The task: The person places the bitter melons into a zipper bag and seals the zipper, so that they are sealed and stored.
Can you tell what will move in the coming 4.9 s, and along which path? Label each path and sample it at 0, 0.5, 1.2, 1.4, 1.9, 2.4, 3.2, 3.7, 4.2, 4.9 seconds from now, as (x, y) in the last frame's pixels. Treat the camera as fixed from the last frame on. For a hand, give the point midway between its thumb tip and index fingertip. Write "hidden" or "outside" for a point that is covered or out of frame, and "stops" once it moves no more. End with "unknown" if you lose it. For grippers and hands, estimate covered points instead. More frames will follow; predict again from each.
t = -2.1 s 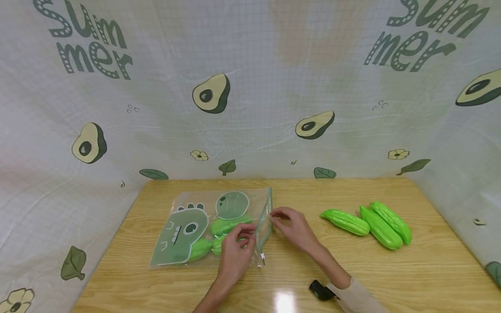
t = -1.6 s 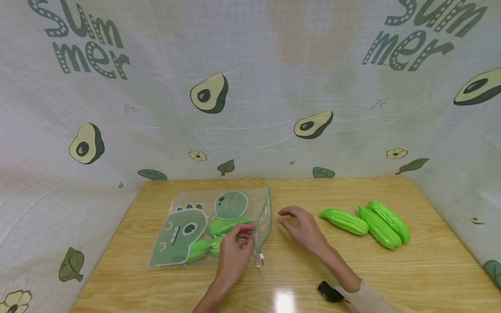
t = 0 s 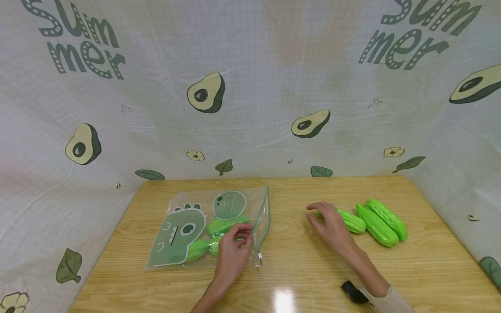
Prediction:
green bitter melon: (348, 221) (348, 221) (342, 221) (342, 220) (342, 221) (340, 221) (333, 219) (330, 225) (323, 221) (313, 217)
right hand: (310, 216) (318, 216) (323, 217) (324, 217) (325, 217) (325, 216) (322, 212) (320, 210) (320, 204) (317, 201)

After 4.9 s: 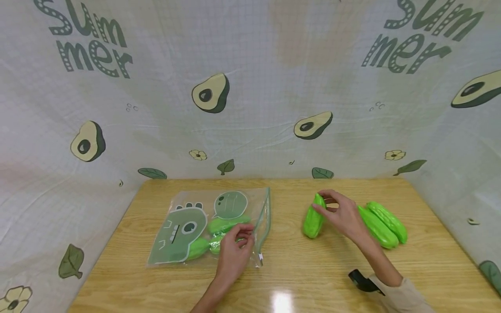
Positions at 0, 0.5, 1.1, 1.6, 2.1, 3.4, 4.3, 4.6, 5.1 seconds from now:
green bitter melon: (315, 217) (308, 214) (300, 210) (294, 207) (288, 204) (274, 205) (269, 208) (267, 209) (264, 211)
right hand: (318, 202) (316, 199) (312, 196) (307, 194) (302, 193) (285, 194) (280, 199) (278, 200) (276, 202)

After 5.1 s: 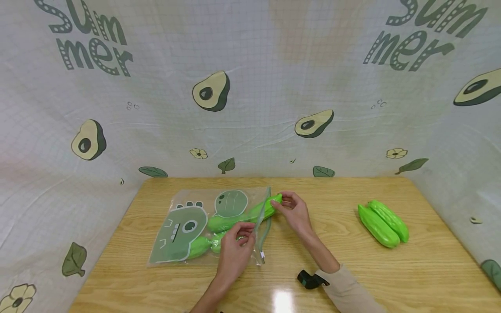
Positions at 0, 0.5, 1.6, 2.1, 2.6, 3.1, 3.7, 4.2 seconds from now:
green bitter melon: (265, 210) (259, 210) (253, 212) (249, 213) (244, 214) (242, 215) (238, 216) (236, 218)
right hand: (277, 201) (274, 204) (269, 206) (266, 208) (264, 208) (260, 209) (258, 211) (256, 212)

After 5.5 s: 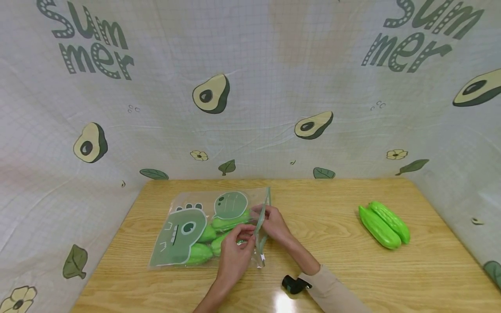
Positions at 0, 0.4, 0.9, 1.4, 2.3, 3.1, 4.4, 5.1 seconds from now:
right hand: (253, 214) (255, 216) (258, 218) (264, 219) (280, 222) (297, 220) (323, 216) (342, 213)

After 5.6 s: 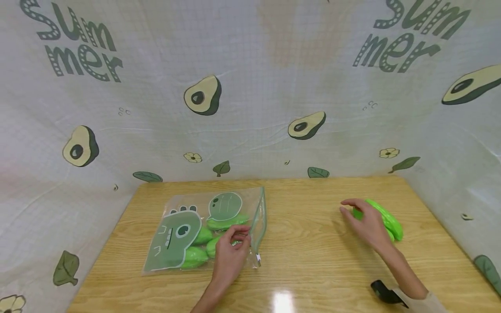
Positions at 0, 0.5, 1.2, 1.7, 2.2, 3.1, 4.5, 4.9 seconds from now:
green bitter melon: (370, 223) (370, 223) (371, 225) (371, 226) (370, 228) (369, 233) (343, 230) (336, 228)
right hand: (345, 209) (353, 208) (355, 211) (357, 214) (357, 218) (356, 216) (347, 208) (345, 205)

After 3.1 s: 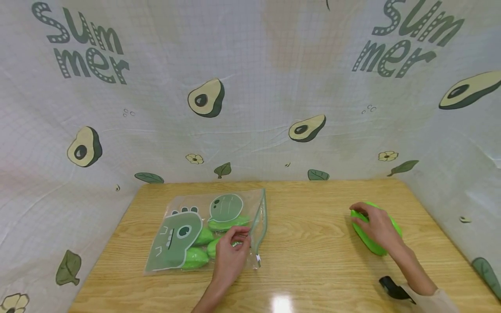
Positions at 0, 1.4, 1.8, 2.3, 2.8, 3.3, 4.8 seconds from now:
green bitter melon: (368, 233) (343, 230) (337, 228) (329, 222) (320, 216) (311, 212) (287, 205)
right hand: (355, 217) (346, 210) (345, 207) (342, 203) (337, 198) (329, 198) (304, 195)

